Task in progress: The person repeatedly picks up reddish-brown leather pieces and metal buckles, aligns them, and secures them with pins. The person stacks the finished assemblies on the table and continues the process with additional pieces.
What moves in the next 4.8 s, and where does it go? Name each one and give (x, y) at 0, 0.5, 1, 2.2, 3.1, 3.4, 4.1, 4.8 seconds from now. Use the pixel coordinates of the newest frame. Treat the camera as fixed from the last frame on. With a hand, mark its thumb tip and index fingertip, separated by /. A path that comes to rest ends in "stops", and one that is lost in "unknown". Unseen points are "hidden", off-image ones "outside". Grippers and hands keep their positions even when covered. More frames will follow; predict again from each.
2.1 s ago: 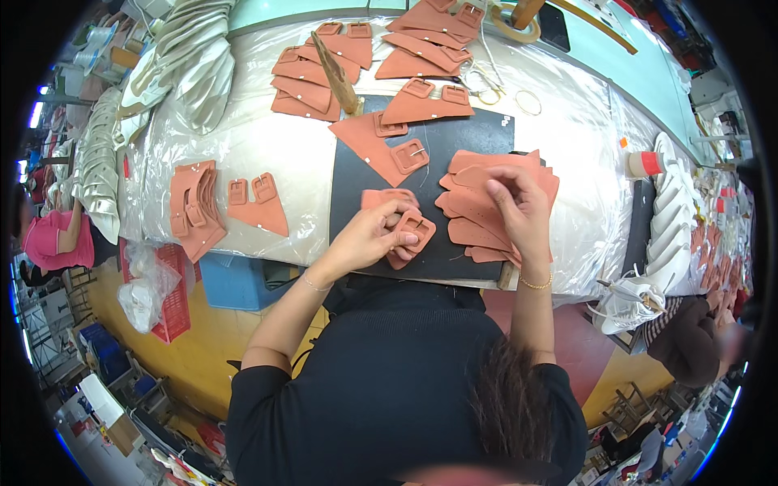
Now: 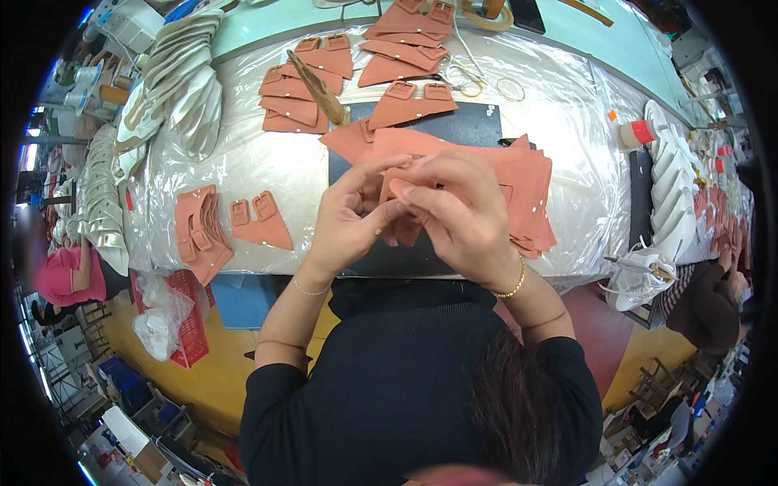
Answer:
reddish-brown leather piece with two buckles: (401, 209) (410, 216) (379, 184) (286, 156) (291, 134) (289, 137) (287, 137) (281, 140)
reddish-brown leather piece with two straps: (474, 168) (426, 151) (379, 137) (265, 104) (262, 79) (262, 80) (264, 81) (255, 83)
small dark thread snips on a white cord: (449, 72) (449, 72) (449, 72) (499, 75) (411, 211) (416, 211) stops
left hand: (405, 203)/(404, 159) (418, 192)/(418, 165) (348, 186)/(361, 177) (329, 198)/(348, 190) (349, 170)/(359, 166) (358, 175)/(364, 173) (361, 180)/(368, 170) (353, 181)/(361, 168)
right hand: (415, 207)/(412, 188) (447, 157)/(454, 151) (388, 218)/(386, 209) (503, 89)/(499, 68) (412, 179)/(396, 191) (415, 178)/(401, 190) (412, 186)/(403, 192) (419, 180)/(407, 186)

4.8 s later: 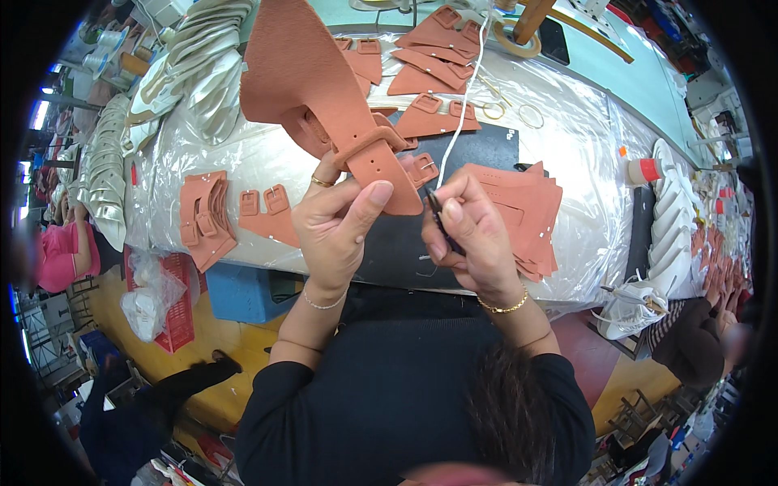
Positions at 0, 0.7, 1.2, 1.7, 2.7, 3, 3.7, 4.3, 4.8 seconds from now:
reddish-brown leather piece with two buckles: (319, 136) (321, 136) (330, 138) (333, 140) (350, 125) (355, 113) (367, 115) (369, 114) (374, 116)
reddish-brown leather piece with two straps: (301, 73) (305, 73) (321, 75) (328, 74) (364, 75) (371, 69) (384, 70) (390, 69) (395, 68)
small dark thread snips on a white cord: (442, 224) (441, 229) (444, 231) (448, 234) (470, 204) (466, 203) (454, 193) (457, 192) (464, 193)
left hand: (387, 188)/(394, 176) (400, 199)/(402, 191) (408, 204)/(412, 187) (414, 212)/(416, 200) (402, 155)/(405, 180) (403, 137)/(395, 174) (413, 136)/(428, 155) (416, 141)/(427, 165) (423, 143)/(434, 167)
right hand: (452, 196)/(437, 200) (441, 207)/(438, 210) (443, 206)/(434, 205) (447, 203)/(442, 209) (468, 219)/(480, 188) (452, 206)/(472, 195) (448, 192)/(460, 186) (453, 190)/(465, 186) (456, 195)/(470, 190)

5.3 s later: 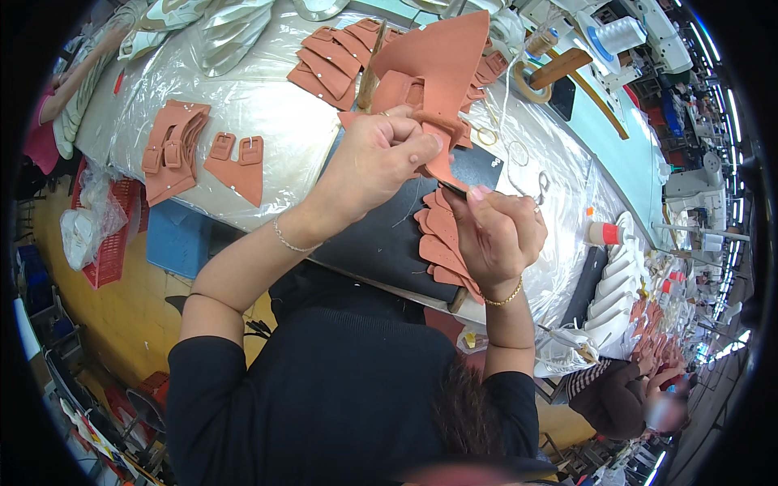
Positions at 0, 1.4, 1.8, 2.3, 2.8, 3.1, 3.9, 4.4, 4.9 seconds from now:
reddish-brown leather piece with two buckles: (399, 95) (399, 94) (398, 94) (382, 83) (385, 91) (389, 142) (394, 204) (392, 201) (408, 200)
reddish-brown leather piece with two straps: (440, 61) (440, 59) (440, 60) (420, 45) (427, 56) (434, 114) (423, 155) (426, 142) (428, 206)
small dark thread snips on a white cord: (464, 193) (465, 195) (466, 197) (467, 209) (462, 188) (505, 151) (513, 133) stops
left hand: (441, 139)/(433, 167) (441, 140)/(427, 170) (433, 145)/(439, 169) (416, 122)/(410, 152) (415, 135)/(393, 164) (405, 181)/(370, 199) (415, 186)/(416, 168) (414, 181)/(412, 169) (410, 175)/(416, 166)
right hand: (451, 198)/(469, 194) (452, 198)/(468, 196) (456, 201)/(468, 195) (450, 211)/(470, 207) (445, 201)/(468, 186) (493, 152)/(507, 125) (442, 171)/(442, 166) (442, 162)/(442, 161) (425, 193)/(429, 172)

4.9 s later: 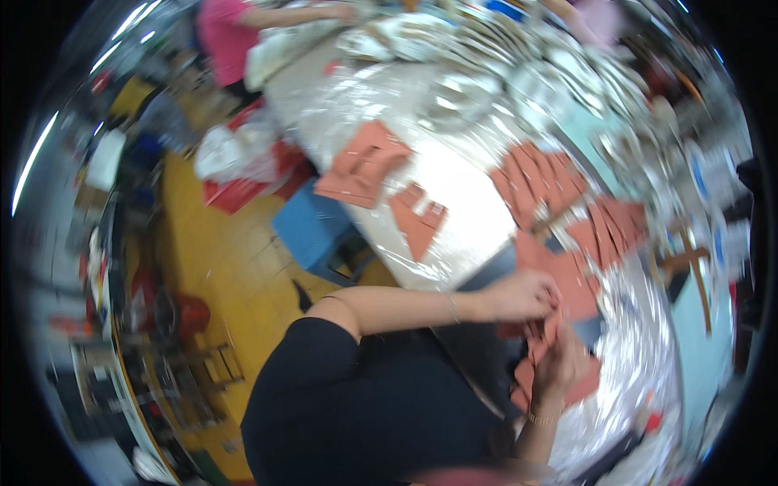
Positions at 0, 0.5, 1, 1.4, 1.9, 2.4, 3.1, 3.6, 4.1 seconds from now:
reddish-brown leather piece with two buckles: (535, 326) (531, 342) (538, 323) (526, 339) (516, 324) (540, 314) (541, 320) (536, 319) (529, 313)
reddish-brown leather piece with two straps: (547, 338) (548, 353) (550, 358) (546, 372) (536, 360) (549, 351) (561, 363) (555, 355) (555, 347)
left hand: (547, 308)/(553, 302) (539, 351)/(561, 330) (536, 293)/(527, 254) (509, 344)/(504, 355) (518, 343)/(503, 355) (547, 336)/(558, 333) (544, 337)/(548, 336) (548, 337)/(545, 341) (540, 336)/(528, 337)
right hand: (550, 327)/(563, 314) (559, 339)/(560, 324) (557, 358)/(555, 356) (533, 371)/(546, 368) (551, 350)/(549, 357) (542, 330)/(548, 313) (583, 354)/(573, 344) (575, 341)/(567, 327) (558, 346)/(565, 343)

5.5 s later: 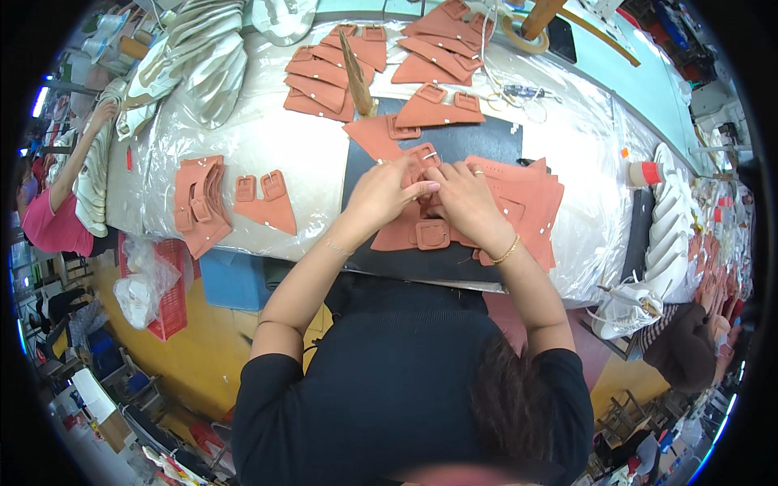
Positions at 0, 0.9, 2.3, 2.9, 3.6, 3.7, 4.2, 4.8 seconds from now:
reddish-brown leather piece with two buckles: (407, 226) (424, 232) (425, 217) (421, 210) (420, 222) (414, 203) (404, 250) (440, 272)
reddish-brown leather piece with two straps: (462, 226) (492, 223) (479, 198) (464, 199) (467, 197) (450, 195) (469, 257) (465, 230)
left hand: (427, 189)/(410, 164) (422, 225)/(428, 203) (441, 194)/(435, 173) (434, 180)/(421, 169) (431, 185)/(421, 172) (427, 183)/(419, 169) (437, 239)/(440, 208) (426, 240)/(441, 227)
right hand: (436, 205)/(433, 180) (467, 175)/(463, 174) (485, 161)/(488, 162) (456, 185)/(464, 184) (477, 179)/(465, 179) (463, 200)/(456, 188) (443, 213)/(463, 217) (421, 195)/(434, 207)

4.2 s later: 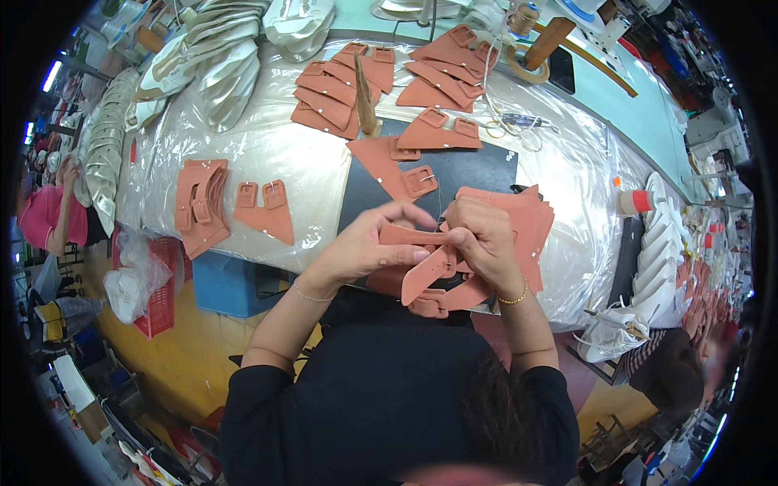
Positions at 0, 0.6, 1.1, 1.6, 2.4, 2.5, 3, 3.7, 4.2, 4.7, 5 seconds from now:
reddish-brown leather piece with two buckles: (399, 265) (431, 288) (446, 287) (453, 274) (449, 244) (449, 243) (444, 254) (437, 235) (199, 191) (202, 221) (195, 221)
reddish-brown leather piece with two straps: (459, 275) (457, 250) (476, 257) (475, 243) (471, 221) (472, 220) (452, 231) (457, 157) (185, 125) (204, 182) (202, 180)
left hand: (431, 256)/(435, 227) (420, 256)/(435, 246) (423, 253)/(422, 268) (441, 244)/(434, 257) (448, 223)/(437, 219) (448, 222)/(438, 219) (440, 252)/(439, 241) (385, 202)/(419, 198) (192, 191)/(184, 164) (187, 200)/(184, 192) (177, 198)/(171, 195)
right hand: (438, 232)/(456, 237) (417, 214)/(428, 227) (456, 220)/(434, 218) (458, 212)/(453, 208) (461, 193)/(461, 192) (465, 192)/(467, 193) (467, 243)/(467, 212) (491, 168)/(488, 179) (442, 205)/(436, 199) (455, 214)/(453, 211) (584, 200)/(577, 197)

